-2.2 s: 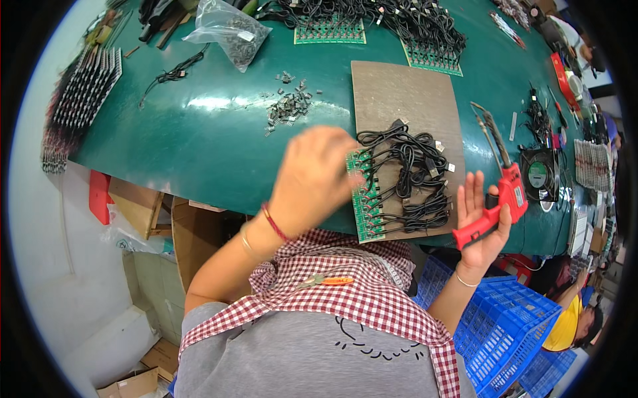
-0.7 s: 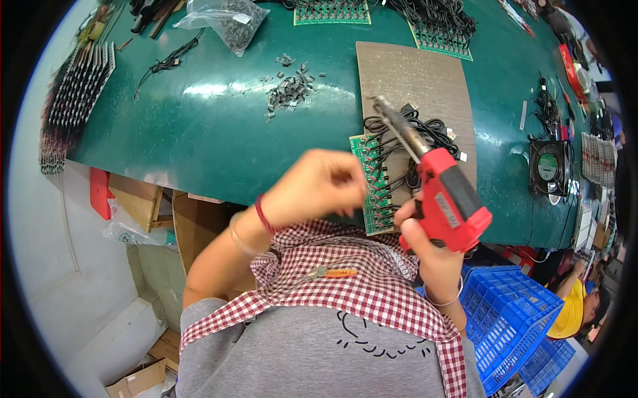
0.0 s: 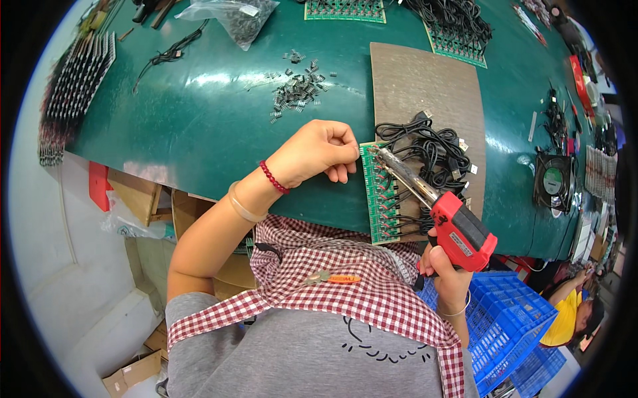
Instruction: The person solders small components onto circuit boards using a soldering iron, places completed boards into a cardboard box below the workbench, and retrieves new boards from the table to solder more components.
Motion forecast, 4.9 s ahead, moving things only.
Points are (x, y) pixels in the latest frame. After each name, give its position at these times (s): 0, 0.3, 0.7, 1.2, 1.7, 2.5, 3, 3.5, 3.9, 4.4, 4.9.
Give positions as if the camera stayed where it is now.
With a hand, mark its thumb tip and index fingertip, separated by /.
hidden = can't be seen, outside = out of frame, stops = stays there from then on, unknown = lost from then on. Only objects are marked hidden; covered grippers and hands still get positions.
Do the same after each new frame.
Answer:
red soldering gun: (452, 217) (450, 212) (449, 216) (450, 214) (453, 217) (458, 220) (455, 218) (551, 253) (567, 260) (542, 261) (450, 222)
small black pin connector: (360, 152) (360, 152) (359, 151) (359, 151) (359, 151) (359, 156) hidden hidden hidden (366, 141) (370, 147)
left hand: (357, 152)/(354, 158) (358, 152)/(354, 158) (358, 153)/(355, 158) (358, 153)/(355, 158) (360, 152)/(357, 157) (360, 157)/(356, 164) (364, 171)/(362, 180) (370, 173)/(366, 181) (360, 170)/(356, 172) (357, 135)/(353, 141) (365, 148)/(359, 155)
right hand: (432, 248)/(433, 230) (430, 245)/(433, 231) (430, 248)/(431, 243) (431, 247)/(434, 237) (434, 250)/(435, 245) (434, 253)/(440, 234) (433, 252)/(438, 234) (528, 264)/(525, 244) (560, 252)/(559, 252) (521, 277)/(522, 252) (428, 252)/(433, 233)

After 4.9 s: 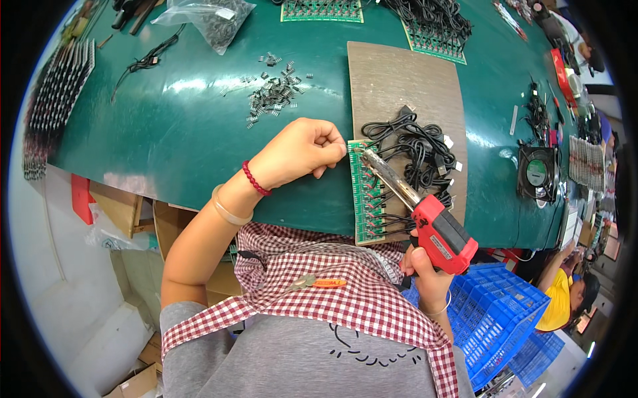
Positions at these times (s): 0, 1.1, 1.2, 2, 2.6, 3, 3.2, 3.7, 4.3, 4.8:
red soldering gun: (434, 219) (442, 222) (438, 220) (431, 228) (515, 251) (559, 269) (547, 248) (511, 255) (433, 220) (451, 225)
small black pin connector: hidden hidden hidden hidden hidden hidden hidden hidden (317, 173) (343, 208)
right hand: (413, 250)/(417, 231) (418, 252)/(422, 234) (415, 251)/(419, 233) (405, 256)/(405, 257) (494, 265)/(491, 243) (551, 257)/(551, 254) (538, 239)/(532, 242) (484, 269)/(486, 246) (411, 250)/(415, 231) (417, 256)/(426, 231)

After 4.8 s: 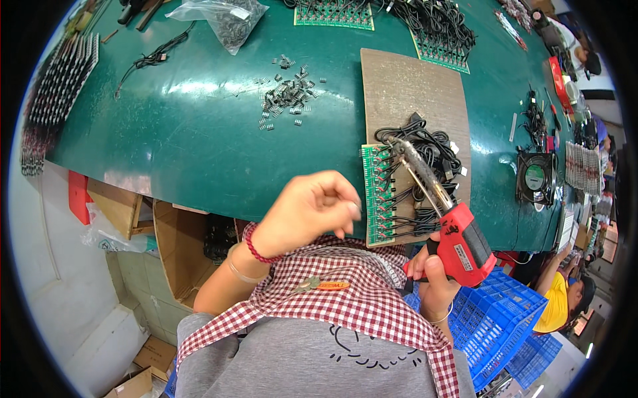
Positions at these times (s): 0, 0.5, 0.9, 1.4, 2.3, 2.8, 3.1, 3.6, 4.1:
red soldering gun: (459, 227) (435, 217) (427, 215) (446, 233) (433, 234) (436, 232) (440, 228) (440, 232) (440, 236)
small black pin connector: (357, 211) (396, 252) (393, 245) (362, 164) (362, 162) (362, 162) (362, 162) (363, 162) hidden
left hand: (355, 209)/(354, 206) (388, 256)/(385, 250) (383, 244)/(382, 241) (358, 164)/(353, 170) stops
right hand: (426, 257)/(434, 234) (395, 258)/(409, 227) (394, 250)/(399, 242) (423, 261)/(429, 241) (412, 261)/(415, 249) (416, 258)/(418, 249) (418, 257)/(421, 243) (417, 259)/(416, 269) (417, 262)/(416, 268)

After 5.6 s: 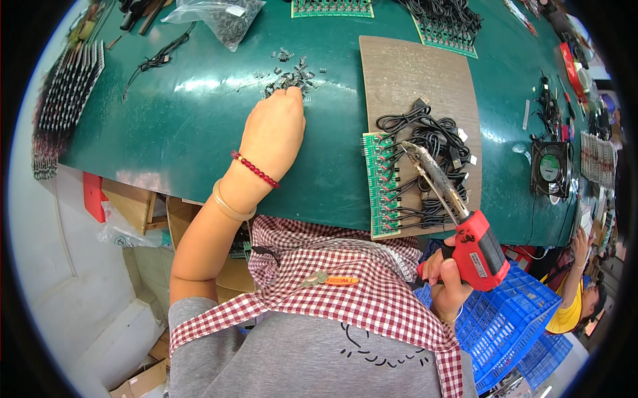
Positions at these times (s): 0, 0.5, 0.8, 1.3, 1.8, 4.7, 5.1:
red soldering gun: (475, 236) (455, 201) (459, 197) (457, 203) (460, 209) (446, 239) (455, 240)
small black pin connector: hidden hidden hidden (402, 240) hidden (367, 162) (368, 162)
left hand: (298, 110)/(290, 108) (398, 246)/(403, 238) (393, 241)/(392, 236) (392, 241)/(390, 236) (371, 206)/(369, 211) (365, 163)/(359, 168) (365, 162)/(360, 168)
right hand: (448, 258)/(449, 237) (406, 248)/(424, 216) (407, 241)/(429, 207) (404, 245)/(420, 215) (419, 244)/(433, 218) (422, 263)/(423, 262) (428, 264)/(432, 253)

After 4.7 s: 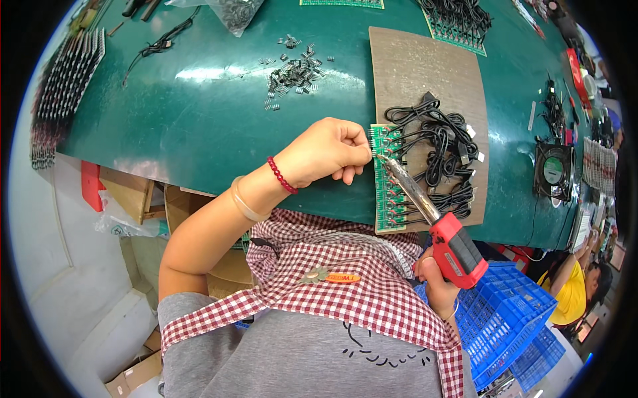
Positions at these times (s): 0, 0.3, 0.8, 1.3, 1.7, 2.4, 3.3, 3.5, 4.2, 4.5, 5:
red soldering gun: (450, 236) (459, 237) (474, 238) (492, 234) (500, 231) (465, 200) (463, 239) (452, 237) (449, 237) (448, 241) (457, 241)
small black pin connector: hidden hidden hidden hidden hidden (412, 241) (371, 164) stops
left hand: (370, 155)/(364, 160) (371, 154)/(365, 159) (283, 99)/(271, 93) (276, 106)/(270, 102) (290, 115)/(294, 105) (408, 244)/(406, 238) (370, 163)/(365, 169) (370, 163)/(365, 169) stops
right hand: (425, 260)/(425, 258) (430, 261)/(435, 249) (443, 262)/(450, 236) (458, 257)/(465, 229) (465, 257)/(470, 228) (411, 246)/(432, 210) (438, 266)/(443, 243) (429, 265)/(434, 243) (427, 263)/(432, 245) (421, 268)/(424, 258) (429, 267)/(437, 248)

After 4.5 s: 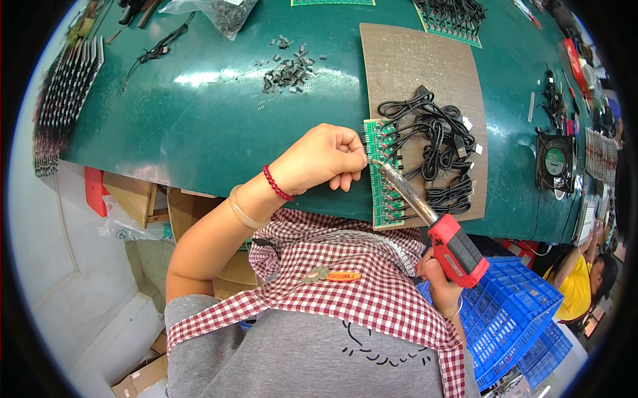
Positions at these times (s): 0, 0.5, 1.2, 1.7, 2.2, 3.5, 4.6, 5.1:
red soldering gun: (449, 237) (458, 236) (452, 233) (454, 231) (486, 231) (447, 206) (446, 243) (449, 243)
left hand: (363, 161)/(360, 166) (363, 163)/(360, 166) (365, 162)/(362, 166) (365, 161)/(361, 166) (264, 102)/(251, 102) (373, 218)/(373, 219) (365, 172)/(359, 177) (364, 172)/(360, 176)
right hand: (422, 264)/(425, 255) (430, 263)/(438, 244) (424, 264)/(430, 248) (431, 257)/(435, 244) (463, 252)/(462, 231) (409, 243)/(422, 217) (420, 269)/(422, 269) (424, 270)/(430, 249)

